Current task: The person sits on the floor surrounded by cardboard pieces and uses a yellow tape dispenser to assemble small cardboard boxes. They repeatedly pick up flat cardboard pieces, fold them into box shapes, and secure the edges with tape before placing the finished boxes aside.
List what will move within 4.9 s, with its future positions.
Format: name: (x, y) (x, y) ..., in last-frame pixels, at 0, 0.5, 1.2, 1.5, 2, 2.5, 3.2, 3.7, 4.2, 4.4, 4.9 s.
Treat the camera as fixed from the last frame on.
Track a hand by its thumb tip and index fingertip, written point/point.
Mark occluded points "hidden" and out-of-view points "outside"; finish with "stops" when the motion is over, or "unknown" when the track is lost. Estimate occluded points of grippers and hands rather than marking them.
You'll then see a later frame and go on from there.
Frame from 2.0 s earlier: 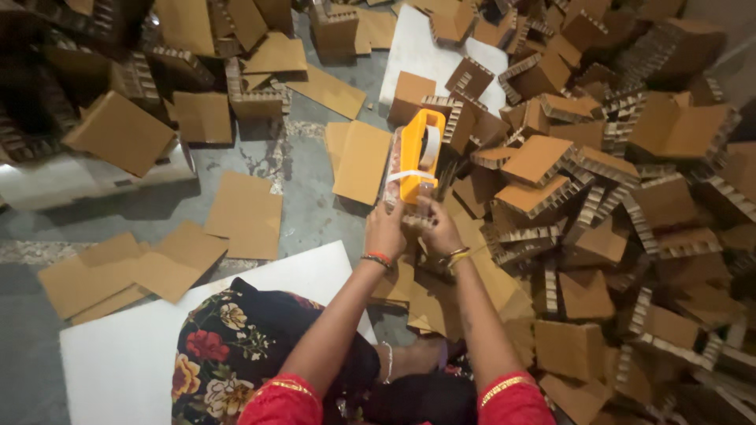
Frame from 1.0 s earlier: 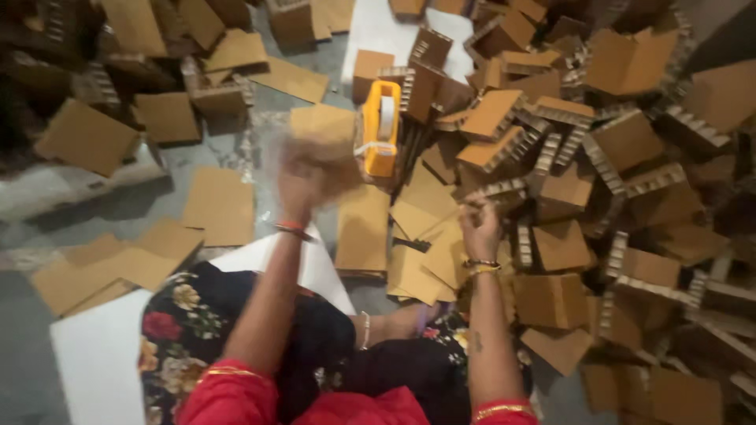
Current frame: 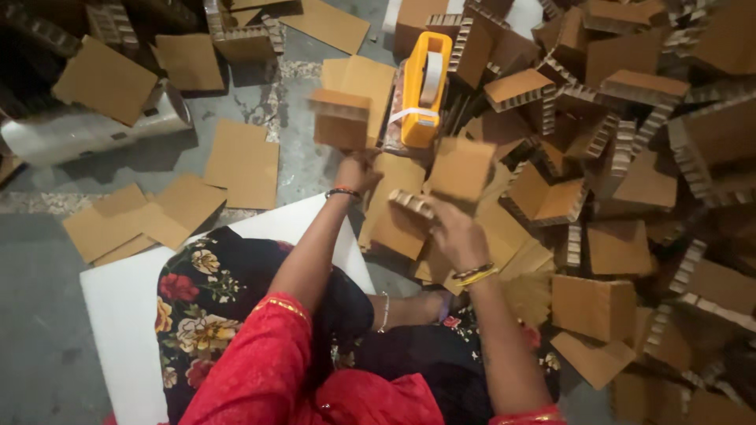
honeycomb cardboard corner piece: (402, 224) (389, 225) (406, 223) (404, 226) (408, 219) (404, 220) (399, 218) (413, 217) (410, 197) stops
honeycomb cardboard corner piece: (340, 119) (281, 98) stops
honeycomb cardboard corner piece: (461, 170) (472, 202) (682, 146) (630, 195) stops
flat tan cardboard sheet: (496, 234) (496, 234) (496, 234) (496, 234) (496, 234) (496, 234) (414, 229) (404, 231) hidden hidden hidden
left hand: (380, 172)/(379, 149) (399, 208)/(390, 182) (393, 197)/(401, 192) (393, 206)/(400, 197) (394, 194)/(405, 189) (391, 195)/(408, 188) (398, 198)/(405, 191) (398, 207)/(403, 194) (389, 181)/(409, 170) (388, 180)/(411, 168) (393, 174)/(411, 165)
right hand: (438, 225)/(433, 194) (422, 218)/(406, 191) (638, 224)/(709, 220) (527, 236)/(559, 221) (485, 246)/(514, 229) (503, 222)/(545, 214) (416, 225)/(437, 209) (409, 213)/(423, 198) (442, 130)/(443, 128) (433, 122)/(436, 127) (422, 191)/(440, 181)

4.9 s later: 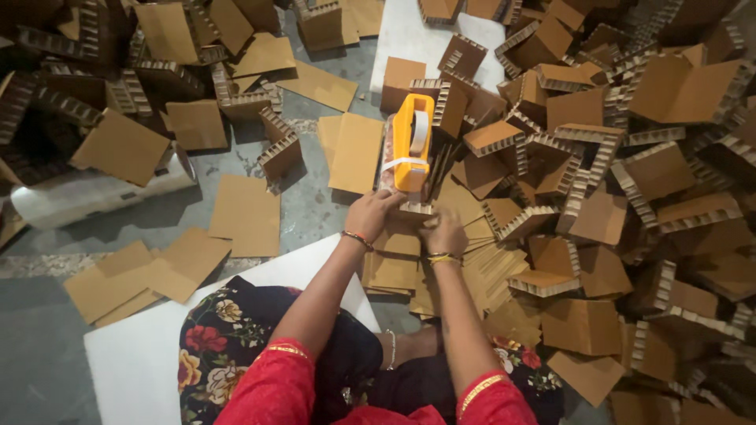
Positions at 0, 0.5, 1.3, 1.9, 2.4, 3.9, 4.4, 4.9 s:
left hand: (388, 207)/(403, 197) (396, 215)/(410, 206) (376, 236)/(353, 220) (394, 212)/(400, 211) (399, 208)/(404, 202) (392, 213)/(400, 197) stops
right hand: (415, 220)/(430, 210) (418, 199)/(417, 202) (415, 227)/(427, 209) (420, 159)/(424, 162) (413, 219)/(421, 224) (407, 222)/(414, 207) (420, 185)/(423, 191) (409, 211)/(420, 200)

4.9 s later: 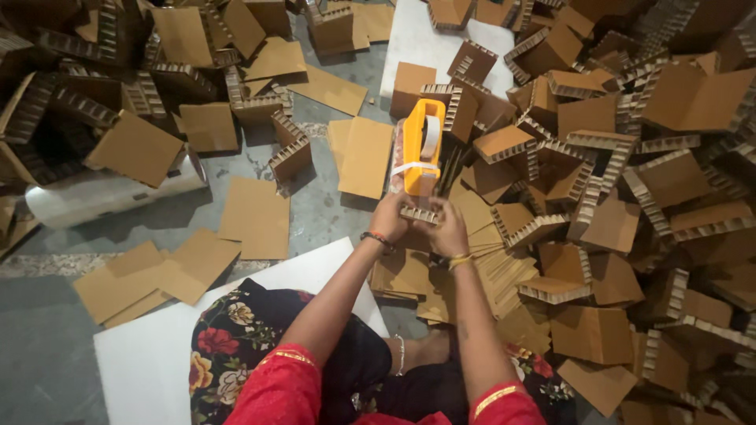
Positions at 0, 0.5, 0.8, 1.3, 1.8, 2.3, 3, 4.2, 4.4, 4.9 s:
honeycomb cardboard corner piece: (418, 222) (435, 242) (425, 239) (340, 214) (239, 183) stops
honeycomb cardboard corner piece: (291, 153) (291, 153) (291, 153) (291, 153) (291, 153) (291, 153) (392, 154) (417, 265) (418, 261) (410, 242)
left hand: (403, 217)/(410, 206) (426, 233)/(431, 223) (420, 231)/(430, 218) (361, 171)/(354, 167) (394, 236)/(395, 201) (393, 238)/(395, 201) (393, 188)/(406, 180) (411, 221)/(397, 208) (412, 241)/(408, 234) (394, 221)/(403, 215)
right hand: (420, 219)/(432, 208) (439, 225)/(435, 223) (464, 243)/(467, 236) (545, 235)/(571, 230) (527, 226)/(546, 222) (531, 224)/(555, 216) (504, 227)/(513, 217) (433, 254)/(432, 237) (435, 248)/(441, 227) (452, 276)/(452, 265)

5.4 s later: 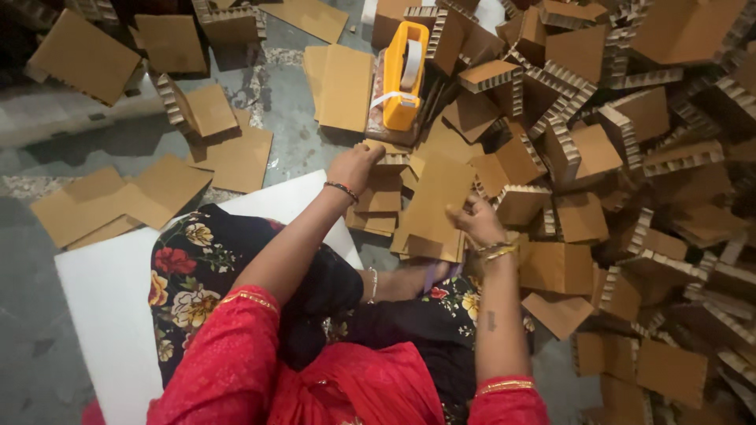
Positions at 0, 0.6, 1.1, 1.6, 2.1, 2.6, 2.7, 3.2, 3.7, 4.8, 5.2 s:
honeycomb cardboard corner piece: (382, 182) (369, 183) (385, 192) (389, 186) (392, 180) (391, 167) (391, 169) (397, 169) (414, 180) (399, 171) (395, 165)
flat tan cardboard sheet: (438, 203) (400, 179) (386, 186) hidden hidden hidden hidden hidden hidden hidden hidden
left hand: (367, 163)/(376, 156) (375, 168)/(381, 162) (372, 189)/(390, 165) (380, 175)/(388, 161) (389, 172)/(393, 148) (379, 158)/(393, 146) (382, 158)/(392, 146) (381, 153)/(391, 143) (391, 173)/(403, 164) (397, 177)/(397, 144) (381, 158)/(386, 138)
right hand: (448, 208)/(450, 198) (419, 197)/(416, 187) (390, 199)/(417, 175) (396, 193)/(408, 173) (391, 182)/(396, 173) (420, 99)/(418, 106) (419, 131)/(417, 138) (405, 148)/(420, 142) (420, 161)/(420, 159) (404, 167)/(416, 147) (428, 108)/(426, 110)

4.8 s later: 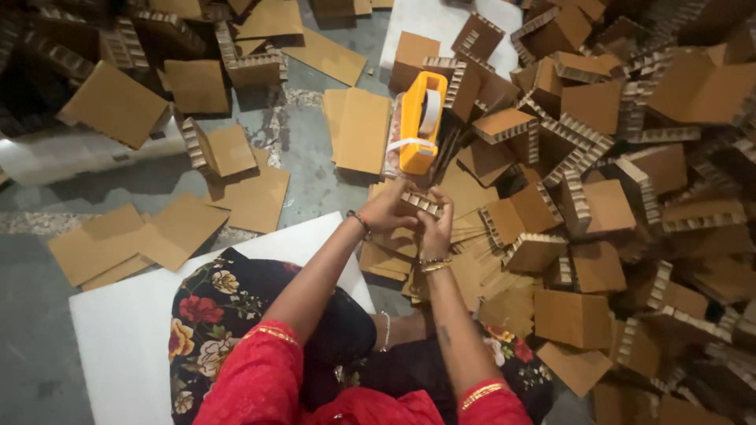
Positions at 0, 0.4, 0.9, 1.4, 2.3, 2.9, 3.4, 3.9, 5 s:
honeycomb cardboard corner piece: (416, 215) (411, 208) (410, 205) (411, 214) (428, 231) (409, 216) (414, 208) (413, 213) hidden
left hand: (414, 222)/(414, 189) (398, 202)/(404, 184) (397, 194)/(409, 184) (398, 199)/(413, 188) (415, 224)/(438, 199) (393, 204)/(411, 194) (398, 197)/(409, 183) (397, 201)/(411, 186) (379, 170)/(379, 168)
right hand: (421, 212)/(433, 192) (446, 155)/(443, 156) (421, 206)/(424, 220) (427, 168)/(427, 174) (424, 227)/(437, 216) (429, 139)/(433, 145) (423, 210)/(434, 219) (425, 168)/(429, 171) (552, 255)/(572, 260)

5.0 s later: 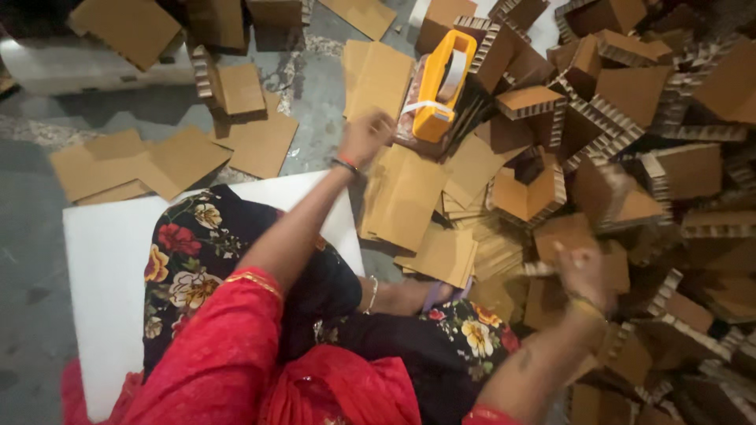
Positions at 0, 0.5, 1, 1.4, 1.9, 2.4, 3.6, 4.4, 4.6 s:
honeycomb cardboard corner piece: (617, 197) (420, 213) (411, 213) (408, 214) (411, 208) (409, 197) (420, 191) (416, 173) (416, 169)
flat tan cardboard sheet: hidden hidden hidden hidden (429, 251) (447, 242) (414, 204) hidden hidden
left hand: (390, 131)/(390, 129) (403, 174)/(414, 159) (400, 189)/(415, 152) (407, 169)/(409, 146) (410, 180)/(415, 177) (402, 172)/(411, 170) (411, 180)/(415, 174) (411, 156)/(426, 149) (415, 148)/(427, 144)
right hand: (555, 249)/(574, 258) (423, 244)/(430, 234) (432, 217)/(440, 192) (434, 217)/(438, 191) (449, 209)/(470, 184) (450, 259)/(464, 220) (401, 201)/(417, 203) (455, 103)/(456, 112) (441, 161)/(441, 173)

